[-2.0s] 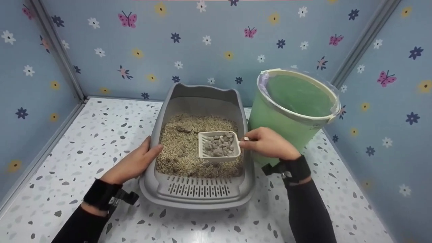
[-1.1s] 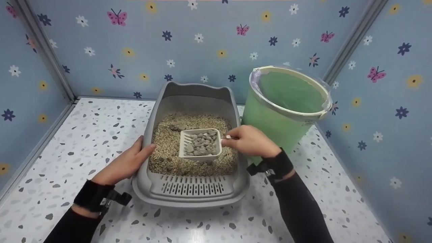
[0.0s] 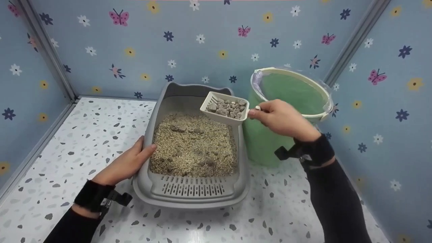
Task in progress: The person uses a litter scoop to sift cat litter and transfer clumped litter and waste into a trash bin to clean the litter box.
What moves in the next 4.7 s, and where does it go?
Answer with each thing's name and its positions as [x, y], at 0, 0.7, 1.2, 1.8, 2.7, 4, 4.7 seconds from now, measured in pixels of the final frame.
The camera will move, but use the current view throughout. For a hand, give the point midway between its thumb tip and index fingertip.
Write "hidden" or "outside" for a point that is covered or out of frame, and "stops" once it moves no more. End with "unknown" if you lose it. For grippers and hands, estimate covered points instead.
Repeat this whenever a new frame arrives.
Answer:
white slotted litter scoop: [226, 108] [278, 78] [288, 83] [289, 86] [247, 84] [180, 114] [191, 129]
right hand: [248, 115] [290, 88] [302, 94] [311, 91] [269, 92] [194, 108] [205, 123]

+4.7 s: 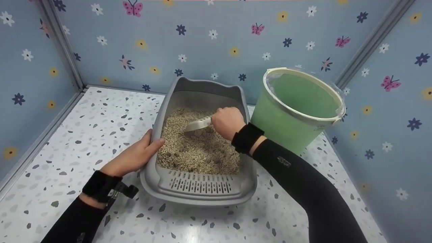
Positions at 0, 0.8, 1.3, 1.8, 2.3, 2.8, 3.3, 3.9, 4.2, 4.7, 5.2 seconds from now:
white slotted litter scoop: [199, 125] [213, 125] [213, 139] [210, 140] [186, 140] [202, 149] [205, 141] [222, 139] [229, 141] [227, 141] [229, 145]
right hand: [214, 119] [232, 127] [228, 135] [226, 141] [203, 139] [224, 146] [221, 139] [234, 133] [228, 127] [233, 113] [235, 124]

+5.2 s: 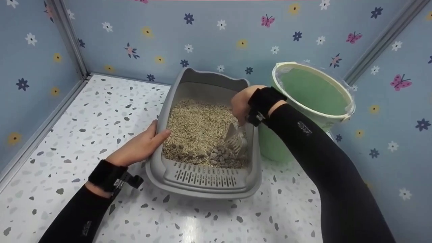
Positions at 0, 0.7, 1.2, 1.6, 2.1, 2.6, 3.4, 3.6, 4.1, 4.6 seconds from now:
white slotted litter scoop: [235, 139] [225, 149] [191, 154] [186, 153] [185, 152] [182, 140] [199, 113] [203, 107] [210, 102] [215, 89]
right hand: [242, 117] [236, 138] [205, 159] [199, 157] [199, 157] [201, 145] [221, 125] [222, 123] [227, 118] [227, 100]

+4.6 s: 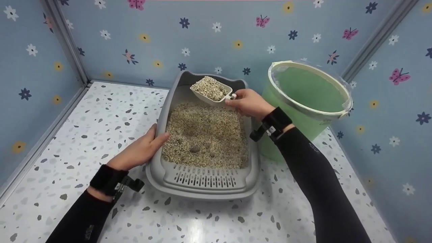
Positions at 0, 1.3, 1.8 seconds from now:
right hand: [224, 101] [226, 94] [229, 93]

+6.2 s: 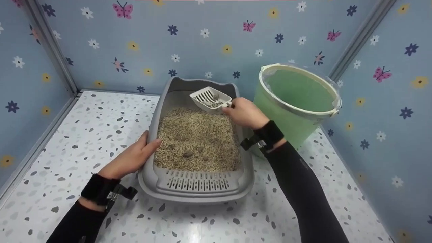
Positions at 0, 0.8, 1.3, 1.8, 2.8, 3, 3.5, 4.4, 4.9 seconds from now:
white slotted litter scoop: [211, 99] [209, 98] [208, 99] [213, 98] [251, 65] [271, 65] [293, 73] [291, 79] [279, 71]
right hand: [220, 109] [220, 110] [218, 109] [223, 110] [259, 86] [276, 84] [300, 91] [308, 92] [297, 88]

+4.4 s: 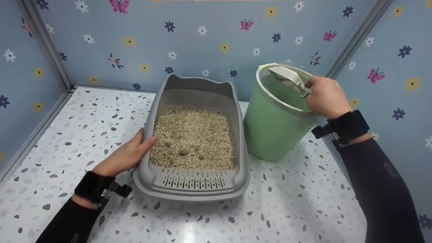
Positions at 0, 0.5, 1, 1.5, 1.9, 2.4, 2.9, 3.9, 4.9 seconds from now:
white slotted litter scoop: [288, 78] [276, 70] [222, 88] [207, 106] [208, 109] [209, 118] [205, 136] [178, 135] [203, 122]
right hand: [305, 91] [294, 87] [245, 101] [222, 106] [217, 104] [218, 114] [214, 134] [197, 129] [220, 118]

